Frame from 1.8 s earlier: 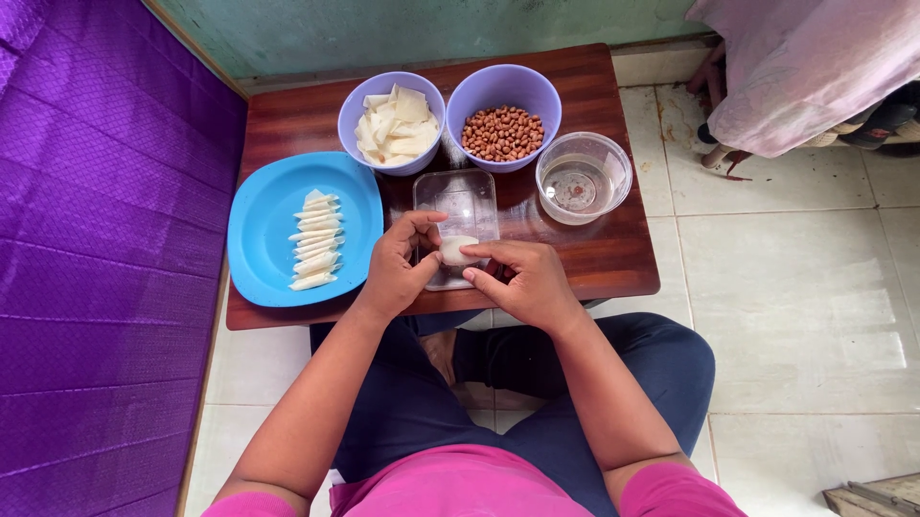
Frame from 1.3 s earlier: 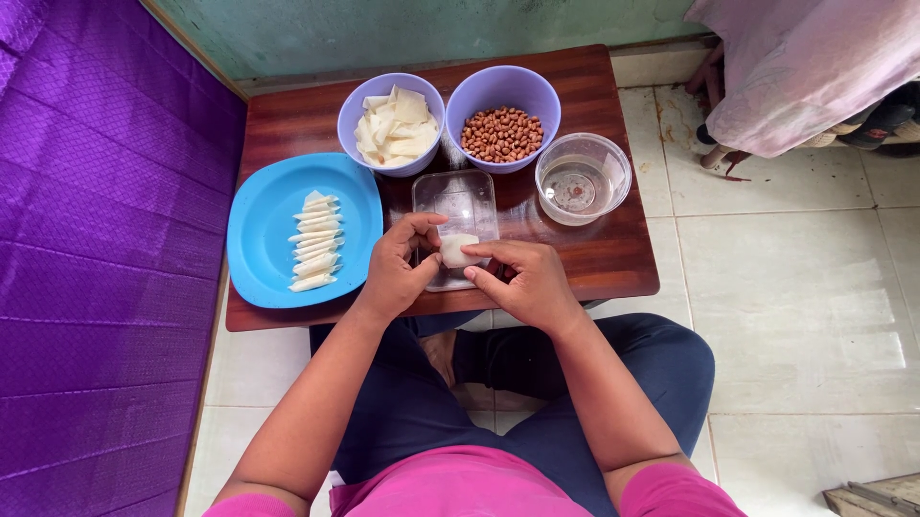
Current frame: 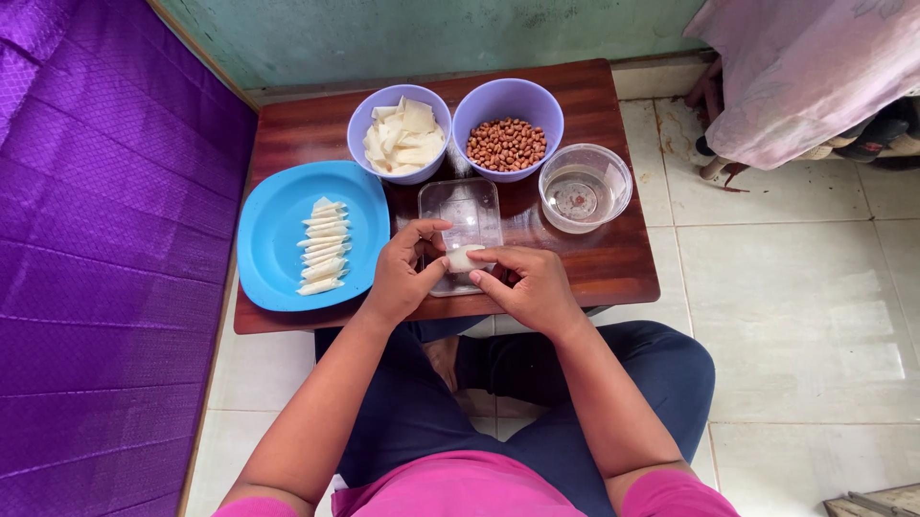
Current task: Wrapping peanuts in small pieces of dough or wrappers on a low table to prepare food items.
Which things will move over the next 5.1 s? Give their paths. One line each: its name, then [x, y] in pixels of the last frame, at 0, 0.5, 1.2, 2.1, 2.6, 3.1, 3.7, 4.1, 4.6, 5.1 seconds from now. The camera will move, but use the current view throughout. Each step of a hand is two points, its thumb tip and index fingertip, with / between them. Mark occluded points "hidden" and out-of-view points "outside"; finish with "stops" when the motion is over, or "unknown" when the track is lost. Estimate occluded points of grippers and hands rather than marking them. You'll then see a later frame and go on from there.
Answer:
small white square dough wrapper: [463, 258] [463, 258] [462, 257] [473, 262] [481, 270] [477, 269] [471, 259] [479, 256] [479, 252] [475, 248]
left hand: [445, 262]/[449, 226] [445, 260]/[448, 227] [439, 264]/[449, 227] [461, 260]/[462, 251] [465, 267]/[463, 259] [460, 259]/[464, 259] [456, 262]/[462, 249] [457, 266]/[472, 252] [464, 264]/[471, 258] [458, 219]/[467, 217]
right hand: [479, 277]/[471, 259] [476, 278]/[468, 260] [478, 277]/[469, 259] [479, 262]/[475, 261] [482, 253]/[478, 259] [478, 259]/[479, 253] [475, 268]/[475, 261] [478, 260]/[480, 250] [492, 250]/[493, 244] [486, 200]/[484, 182]

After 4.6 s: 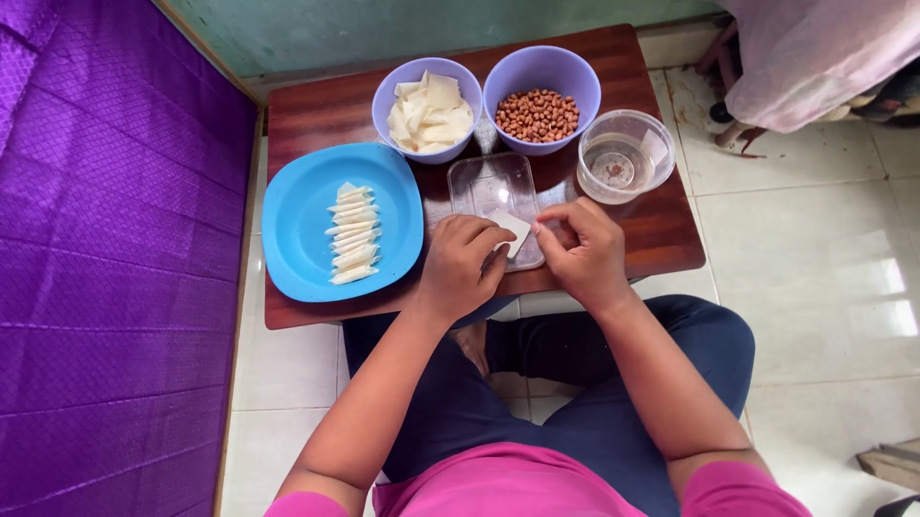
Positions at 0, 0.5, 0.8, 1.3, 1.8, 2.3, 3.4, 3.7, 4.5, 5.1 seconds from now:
left hand: [507, 245]/[515, 237] [508, 197]/[521, 193] [511, 97]/[528, 84] [517, 112]/[521, 112] [514, 113]/[515, 119] [518, 105]/[522, 117] stops
right hand: [535, 228]/[537, 222] [534, 175]/[533, 155] [550, 100]/[552, 103] [538, 111]/[547, 119] [543, 103]/[553, 114] [546, 107]/[553, 115] [550, 108]/[554, 117] [551, 108]/[554, 117] [549, 108]/[550, 102] [553, 104]/[552, 98]

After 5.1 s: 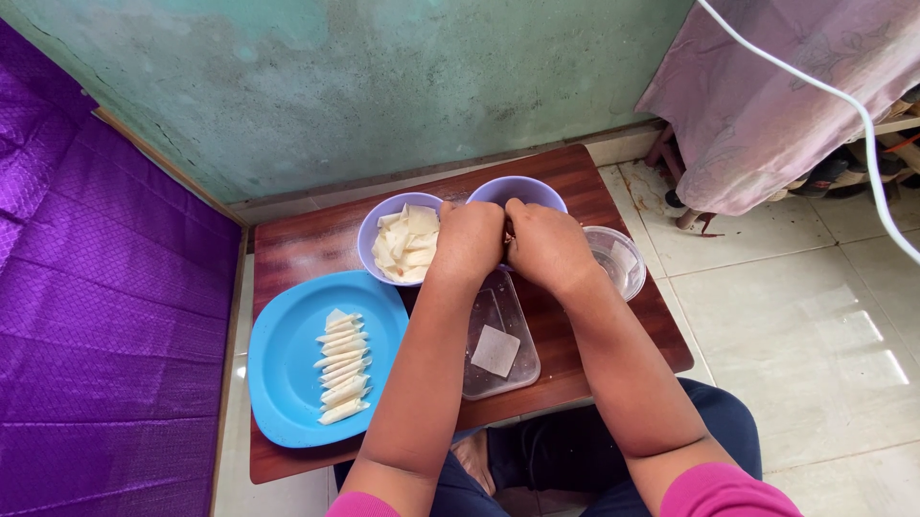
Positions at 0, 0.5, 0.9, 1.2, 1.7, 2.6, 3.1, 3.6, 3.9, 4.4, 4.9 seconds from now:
left hand: [483, 232]/[489, 241] [484, 233]/[489, 239] [486, 235]/[489, 240] [484, 236]/[488, 242] [484, 234]/[489, 241] [497, 234]/[495, 243] [500, 216]/[493, 232] [510, 286]/[505, 289] [479, 374]/[483, 350] stops
right hand: [520, 235]/[518, 228] [519, 235]/[517, 229] [519, 239]/[516, 230] [519, 238]/[516, 229] [518, 240]/[515, 229] [519, 229]/[522, 234] [512, 227]/[525, 231] [517, 291]/[519, 287] [499, 371]/[502, 367] stops

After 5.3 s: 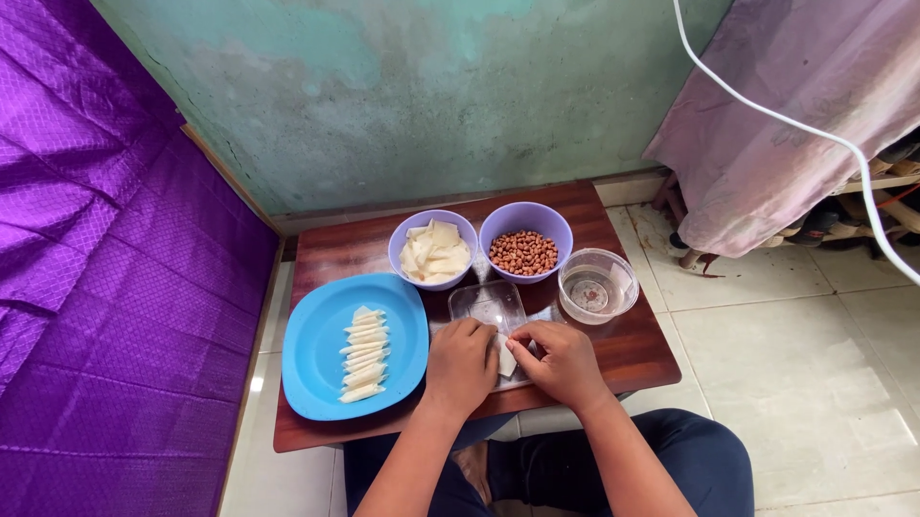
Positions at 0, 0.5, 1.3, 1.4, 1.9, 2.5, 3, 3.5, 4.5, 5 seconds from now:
small white square dough wrapper: [505, 356] [505, 360] [505, 355] [504, 352] [501, 340] [501, 337] [495, 350] stops

